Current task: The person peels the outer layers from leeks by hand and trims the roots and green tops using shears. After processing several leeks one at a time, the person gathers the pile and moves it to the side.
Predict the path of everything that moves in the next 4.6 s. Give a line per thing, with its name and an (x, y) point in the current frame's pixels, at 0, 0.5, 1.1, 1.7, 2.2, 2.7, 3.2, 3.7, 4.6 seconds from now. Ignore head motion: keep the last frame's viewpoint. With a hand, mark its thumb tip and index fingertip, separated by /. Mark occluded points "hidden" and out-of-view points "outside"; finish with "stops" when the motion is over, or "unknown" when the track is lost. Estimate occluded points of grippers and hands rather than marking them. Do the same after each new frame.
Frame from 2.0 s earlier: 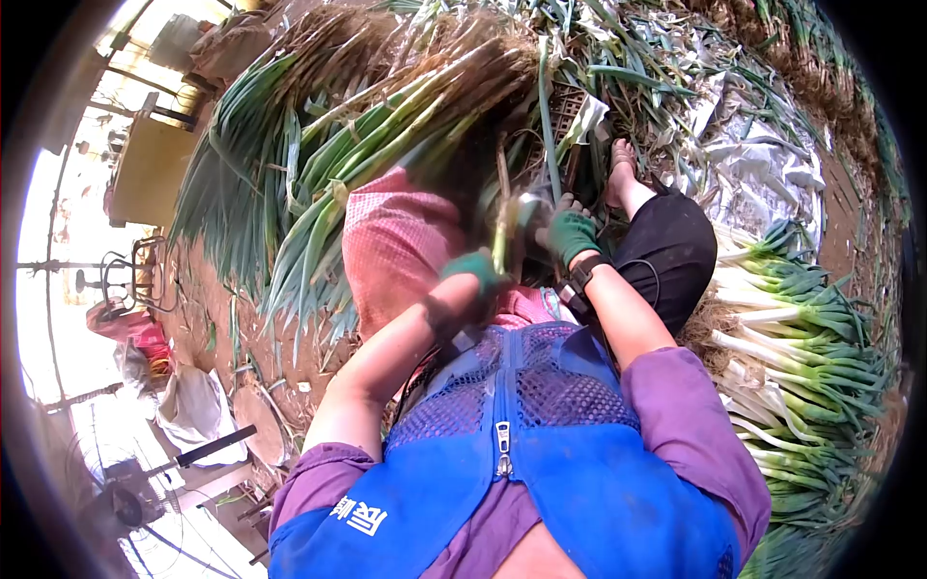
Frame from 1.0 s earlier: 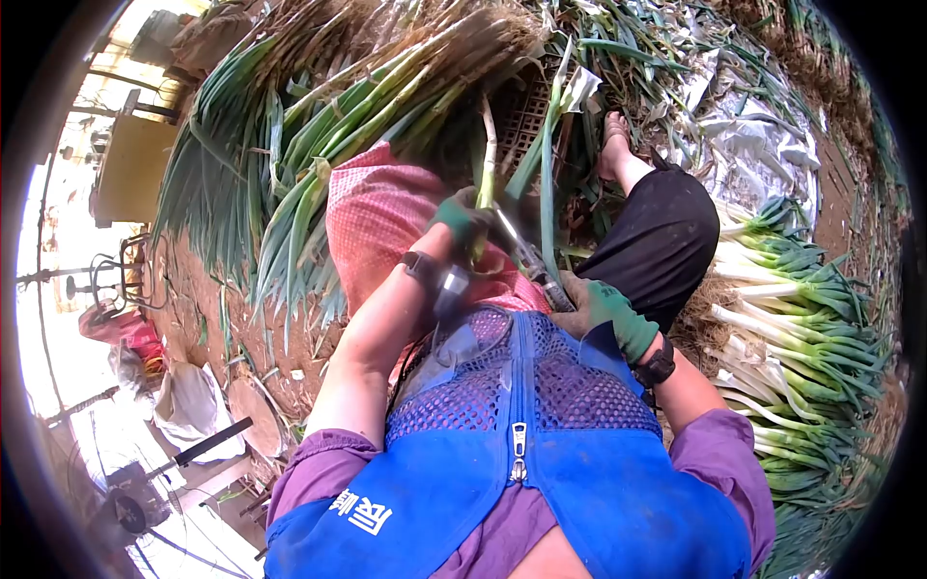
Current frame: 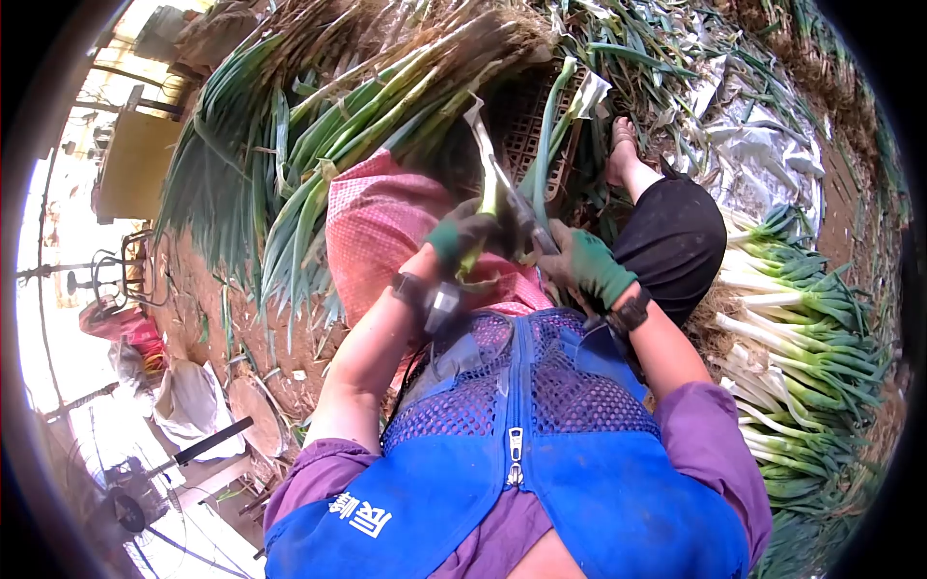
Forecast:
metal air gun with hose: (532, 224) (520, 184) (549, 211) (527, 188) (534, 175) (533, 181) (531, 187) (534, 181) (538, 171)
slender leek with short top: (488, 203) (485, 206) (505, 228) (482, 221) (498, 219) (510, 183) hidden hidden hidden
long loose green leaf: (547, 130) (547, 130) (547, 130) (547, 130) (547, 130) (547, 130) (547, 130) (578, 74) outside
long green-topped leek: hidden hidden hidden hidden hidden hidden (312, 115) (275, 111) (245, 55)
left hand: (500, 219)/(507, 208) (494, 221)/(503, 213) (504, 258)/(503, 256) (488, 249)/(493, 244) (494, 263)/(492, 242) (366, 127)/(349, 101) (337, 118)/(336, 116) (302, 118)/(287, 103) (246, 79)/(248, 80)
right hand: (539, 259)/(548, 237) (531, 219)/(531, 207) (555, 255)/(557, 244) (534, 215)/(536, 208) (506, 191)/(505, 188) (504, 145)/(507, 142) (527, 209)/(542, 168) (564, 151)/(572, 140) outside

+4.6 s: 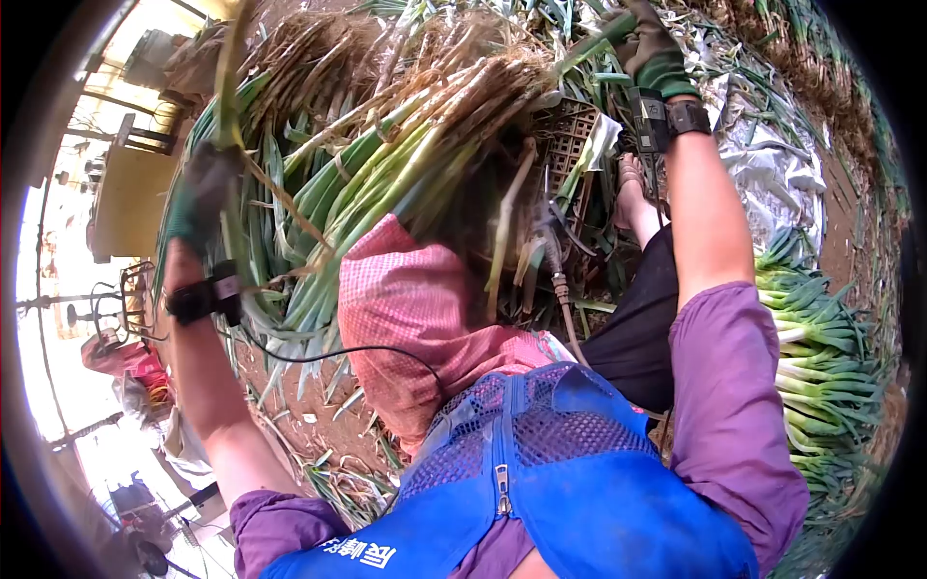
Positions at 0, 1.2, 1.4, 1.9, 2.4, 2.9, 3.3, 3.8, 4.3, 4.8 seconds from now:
metal air gun with hose: (552, 239) (572, 357) (573, 349) (569, 348) (567, 321) (581, 295) (576, 285) (563, 231) (556, 209) (561, 194)
long green-topped leek: (226, 123) (516, 269) (526, 268) (521, 264) (516, 262) (523, 266) (518, 283) (511, 294) (500, 315) (503, 301)
left hand: (230, 154)/(233, 153) (507, 285)/(500, 280) (521, 278)/(513, 286) (514, 264)/(508, 281) (507, 255)/(496, 271) (529, 275)/(519, 276) (515, 301)/(493, 296) (504, 309)/(497, 316) (491, 290)/(512, 317) (489, 304)/(491, 320)
right hand: (597, 40)/(595, 25) (577, 412)/(582, 358) (575, 405)/(589, 349) (576, 404)/(591, 352) (565, 377)/(582, 333) (573, 330)/(587, 304) (569, 323)/(582, 300) (557, 264)/(569, 251) (543, 244)/(560, 230) (550, 223)/(569, 215)

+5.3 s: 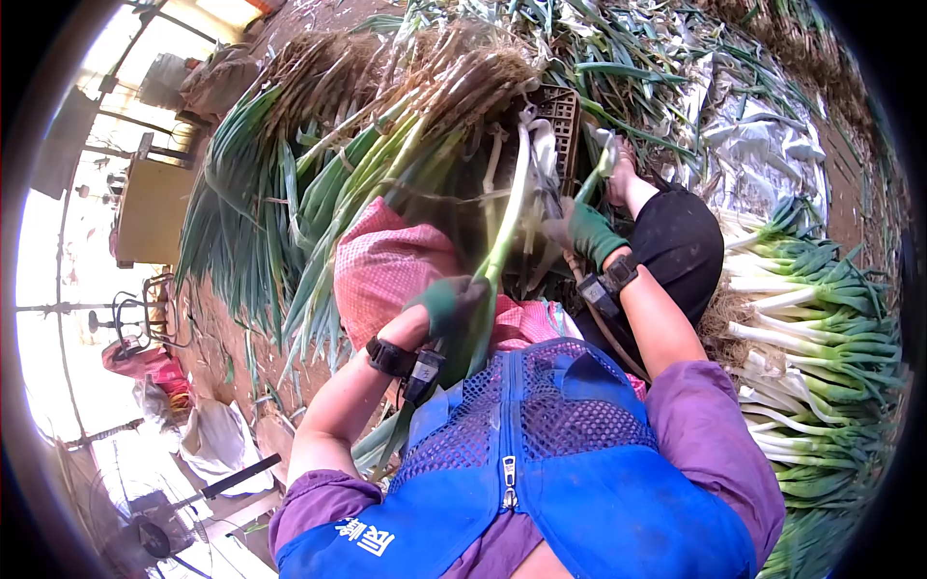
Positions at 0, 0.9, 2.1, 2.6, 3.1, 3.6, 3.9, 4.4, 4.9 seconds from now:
metal air gun with hose: (550, 203) (548, 225) (535, 270) (529, 246) (529, 256) (530, 197) (532, 224) (539, 190) (552, 241)
long green-topped leek: (491, 268) (482, 248) stops
long green-topped leek: hidden (370, 153) (477, 205) (472, 202) (475, 204) (478, 220) (474, 227) (474, 231) (473, 223)
left hand: (487, 284)/(478, 294) (374, 174)/(372, 169) (473, 217)/(471, 225) (467, 216)/(471, 225) (470, 214)/(470, 218) (473, 235)/(465, 235) (470, 240)/(465, 238) (461, 244)/(462, 252) (461, 237)/(460, 240)
right hand: (545, 223)/(564, 217) (545, 259)/(566, 235) (541, 326)/(551, 296) (528, 282)/(540, 264) (529, 300)/(548, 282) (522, 219)/(540, 222) (526, 254)/(543, 245) (527, 217)/(546, 215) (553, 288)/(561, 273)

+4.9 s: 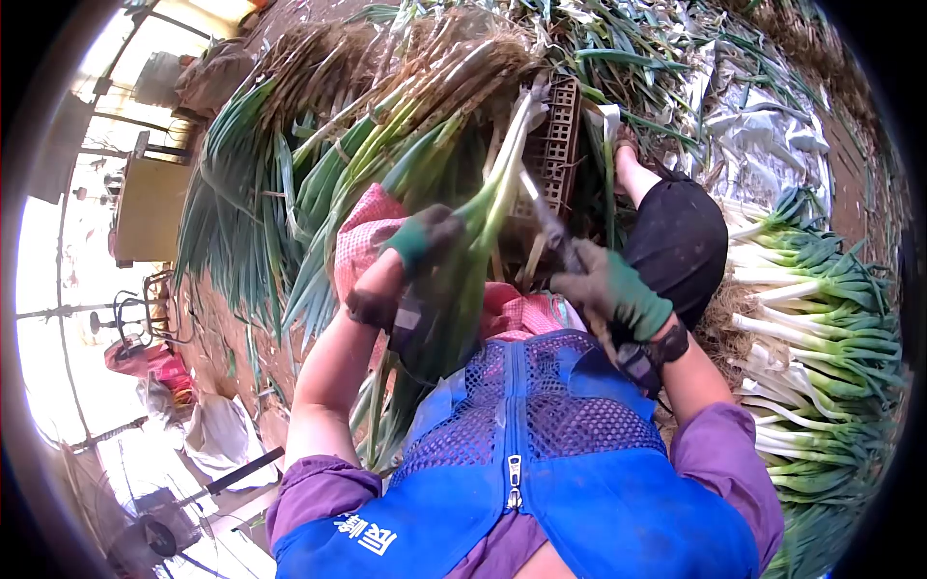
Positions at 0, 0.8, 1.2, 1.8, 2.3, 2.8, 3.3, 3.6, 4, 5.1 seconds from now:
metal air gun with hose: (553, 232) (549, 188) (545, 198) (561, 188) (554, 204) (542, 249) (529, 235) (537, 208) (544, 166) (556, 198)
long green-topped leek: (472, 213) (492, 235) (468, 229) (468, 229) (468, 229) hidden hidden hidden hidden hidden
long green-topped leek: hidden hidden (377, 141) (296, 119) (255, 104) (473, 166) (477, 170) (484, 174) (491, 180) (477, 213)
left hand: (460, 227)/(459, 231) (506, 265)/(487, 264) (403, 143)/(376, 133) (303, 134)/(303, 126) (272, 96)/(277, 82) (479, 167)/(481, 173) (484, 170)/(475, 180) (487, 180)/(475, 181) (496, 194)/(483, 191) (448, 159)/(432, 152)
right hand: (554, 280)/(562, 264) (544, 215)/(561, 203) (540, 236)/(561, 213) (551, 226)/(577, 196) (544, 236)/(558, 216) (545, 303)/(556, 285) (533, 282)/(543, 261) (528, 241)/(539, 235) (520, 193)/(547, 194) (543, 227)/(564, 219)

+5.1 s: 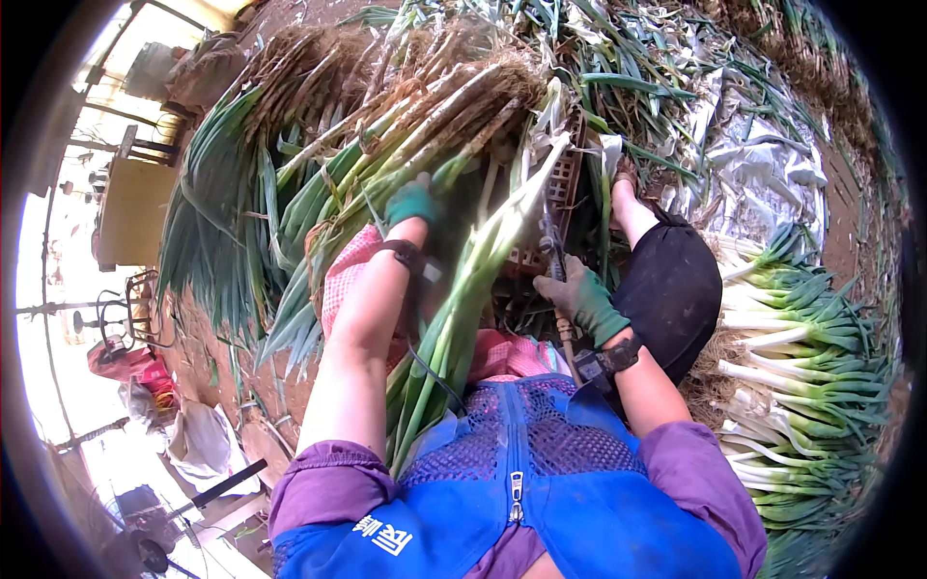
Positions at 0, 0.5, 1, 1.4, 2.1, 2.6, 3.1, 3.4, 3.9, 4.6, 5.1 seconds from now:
metal air gun with hose: (555, 249) (566, 254) (542, 317) (553, 295) (554, 315) (553, 288) (565, 193) (548, 283) (556, 193) (563, 190) (567, 248)
long green-topped leek: (435, 181) (298, 103) (493, 218) (497, 219) (493, 224) (499, 230) (507, 240) (487, 228) (492, 241) (504, 248) (481, 258)
left hand: (441, 196)/(425, 187) (313, 128)/(313, 120) (489, 224)/(484, 228) (485, 225)/(479, 229) (501, 257)/(478, 234) (504, 253)/(488, 243) (512, 265)/(492, 255) (492, 243)/(473, 246) (495, 254)/(484, 256) (510, 272)/(487, 262) (396, 180)/(388, 165)
right hand: (539, 281)/(561, 270) (549, 284)/(559, 278) (542, 372)/(551, 344) (547, 336)/(559, 319) (550, 371)/(556, 349) (547, 338)/(557, 314) (554, 225)/(553, 220) (544, 331)/(555, 319) (541, 225)/(551, 226) (552, 213)/(560, 219) (558, 283)/(565, 278)

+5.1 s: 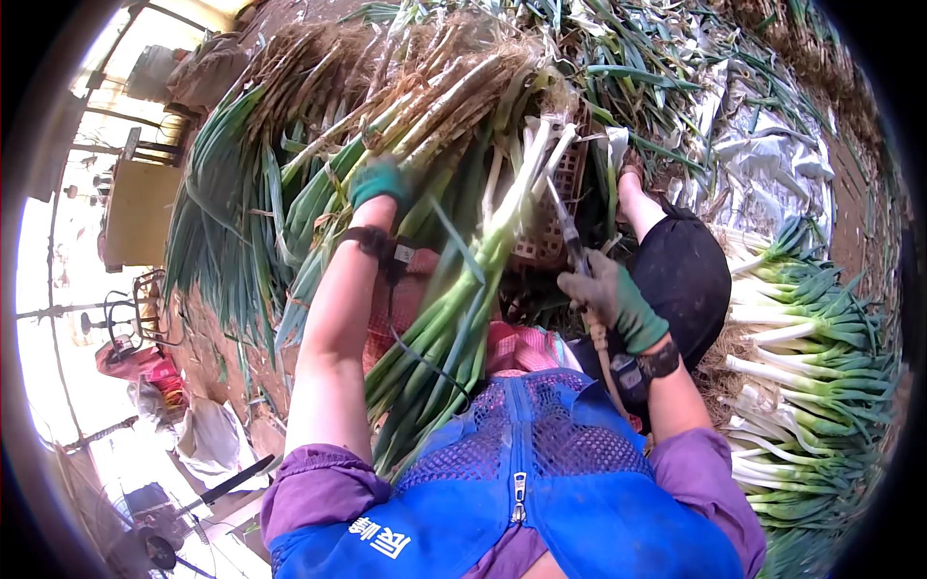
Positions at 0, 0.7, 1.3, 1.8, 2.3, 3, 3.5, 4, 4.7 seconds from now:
metal air gun with hose: (572, 242) (584, 250) (588, 272) (547, 299) (535, 293) (539, 251) (549, 188) (569, 173) (569, 161)
long green-topped leek: (388, 166) (307, 146) (465, 213) (471, 201) (490, 195) (480, 202) (484, 218) (481, 231) (487, 243)
left hand: (400, 176)/(391, 161) (310, 178)/(298, 159) (462, 236)/(445, 222) (464, 203)/(462, 199) (477, 202)/(476, 208) (471, 206)/(473, 219) (474, 221)/(476, 238) (469, 232)/(473, 249) (480, 250)/(476, 250)
right hand: (563, 277)/(570, 272) (566, 286)/(579, 281) (569, 304)/(582, 300) (543, 341)/(552, 311) (526, 346)/(539, 317) (530, 301)/(543, 282) (537, 225)/(547, 217) (551, 197)/(554, 196) (562, 187)/(562, 188)

